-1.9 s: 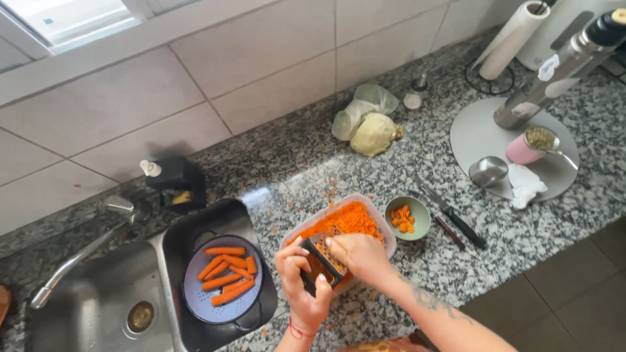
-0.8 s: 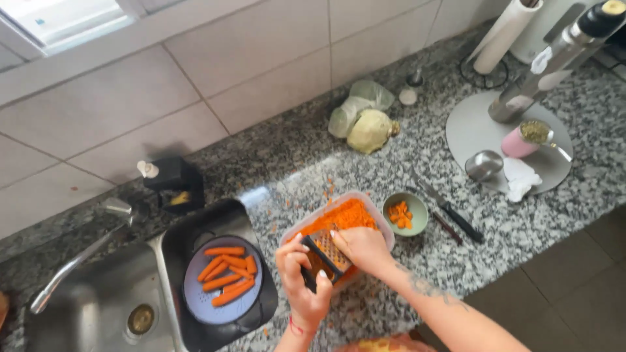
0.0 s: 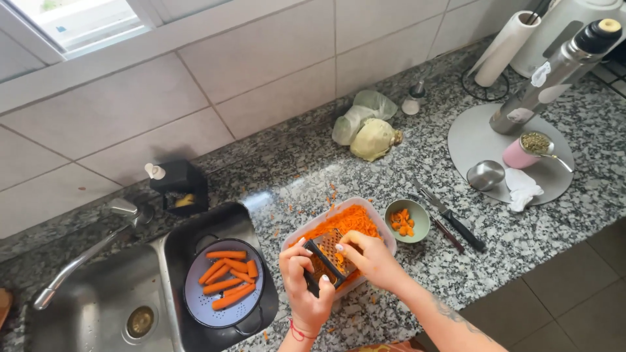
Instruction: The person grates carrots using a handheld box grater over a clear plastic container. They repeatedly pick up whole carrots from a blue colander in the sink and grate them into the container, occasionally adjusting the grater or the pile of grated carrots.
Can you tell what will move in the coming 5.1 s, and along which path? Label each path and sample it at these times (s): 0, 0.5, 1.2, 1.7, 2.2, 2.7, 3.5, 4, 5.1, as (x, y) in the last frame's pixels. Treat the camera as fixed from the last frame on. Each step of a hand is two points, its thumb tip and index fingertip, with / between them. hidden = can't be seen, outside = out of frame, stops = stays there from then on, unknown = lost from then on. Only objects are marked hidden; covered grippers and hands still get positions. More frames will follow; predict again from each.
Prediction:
box grater with black handle: (327, 258) (326, 261) (323, 265) (323, 265) (326, 262) (321, 269) (320, 267) (322, 269) (347, 274)
left hand: (321, 272)/(312, 273) (323, 274)/(313, 274) (278, 274)/(279, 242) (323, 298)/(300, 247) (334, 290)/(309, 264) (329, 298)/(303, 274) (325, 292)/(303, 273) (328, 294)/(305, 271) (363, 308)/(331, 277)
right hand: (338, 245)/(347, 255) (342, 259)/(339, 251) (338, 260)/(329, 239) (346, 202)/(348, 187) (340, 185)/(333, 179) (319, 203)/(314, 208) (294, 215)/(284, 218) (299, 215)/(295, 223) (380, 250)/(366, 238)

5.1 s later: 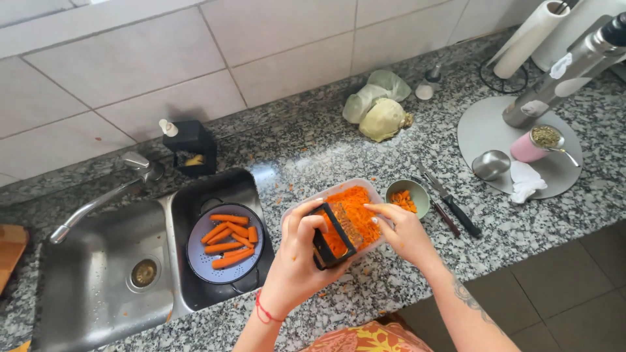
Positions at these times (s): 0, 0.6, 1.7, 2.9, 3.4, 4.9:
box grater with black handle: (341, 231) (280, 246) (311, 235) (323, 237) (322, 242) (311, 233)
long peeled carrot: (233, 259) (233, 259) (233, 259) (233, 259) (233, 259) (232, 198)
left hand: (353, 258)/(326, 225) (294, 273)/(264, 246) (323, 258)/(299, 230) (334, 261)/(313, 230) (340, 274)/(325, 220) (229, 209)/(221, 197)
right hand: (376, 218)/(364, 206) (353, 231)/(343, 214) (380, 293)/(388, 271) (347, 321)/(343, 302) (368, 301)/(360, 297) (335, 205)/(336, 187)

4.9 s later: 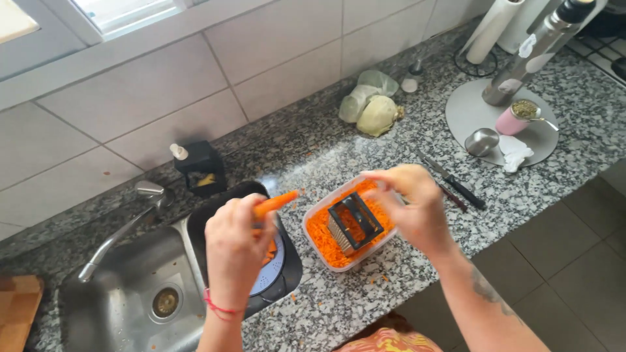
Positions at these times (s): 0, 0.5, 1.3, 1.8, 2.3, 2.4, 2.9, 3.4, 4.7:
box grater with black handle: (353, 223) (370, 213) (357, 221) (352, 225) (349, 224) (349, 223) (350, 221) stops
long peeled carrot: (271, 204) (410, 196) (395, 212) (362, 193) (354, 198) (363, 186) (313, 133) (390, 207) (372, 209)
left hand: (271, 215)/(263, 204) (396, 233)/(365, 198) (372, 236)/(344, 226) (364, 239)/(337, 230) (361, 239)/(333, 228) (362, 238)/(334, 226) (367, 236)/(338, 224) (375, 232)/(350, 223) (361, 227)/(345, 215)
right hand: (370, 194)/(369, 177) (399, 203)/(403, 198) (394, 201)/(403, 211) (366, 203)/(368, 203) (362, 208)/(366, 206) (361, 200)/(366, 199) (313, 148)/(325, 151) (388, 195)/(394, 203) (366, 191)/(380, 204)

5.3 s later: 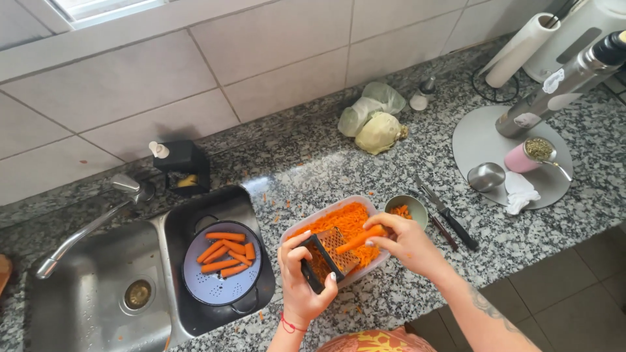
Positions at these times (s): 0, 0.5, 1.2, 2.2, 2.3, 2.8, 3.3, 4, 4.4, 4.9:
long peeled carrot: (361, 239) (353, 240) (350, 252) (355, 241) (347, 244) (353, 237) (344, 237) (336, 248) (351, 243) (349, 242)
right hand: (370, 238)/(366, 231) (351, 241)/(359, 235) (348, 242)/(358, 247) (346, 232)/(353, 239) (345, 235)/(353, 242) (344, 233)/(352, 242) (335, 226)/(342, 237) (332, 234)/(342, 242) (342, 234)/(350, 243) (340, 238)/(348, 247)

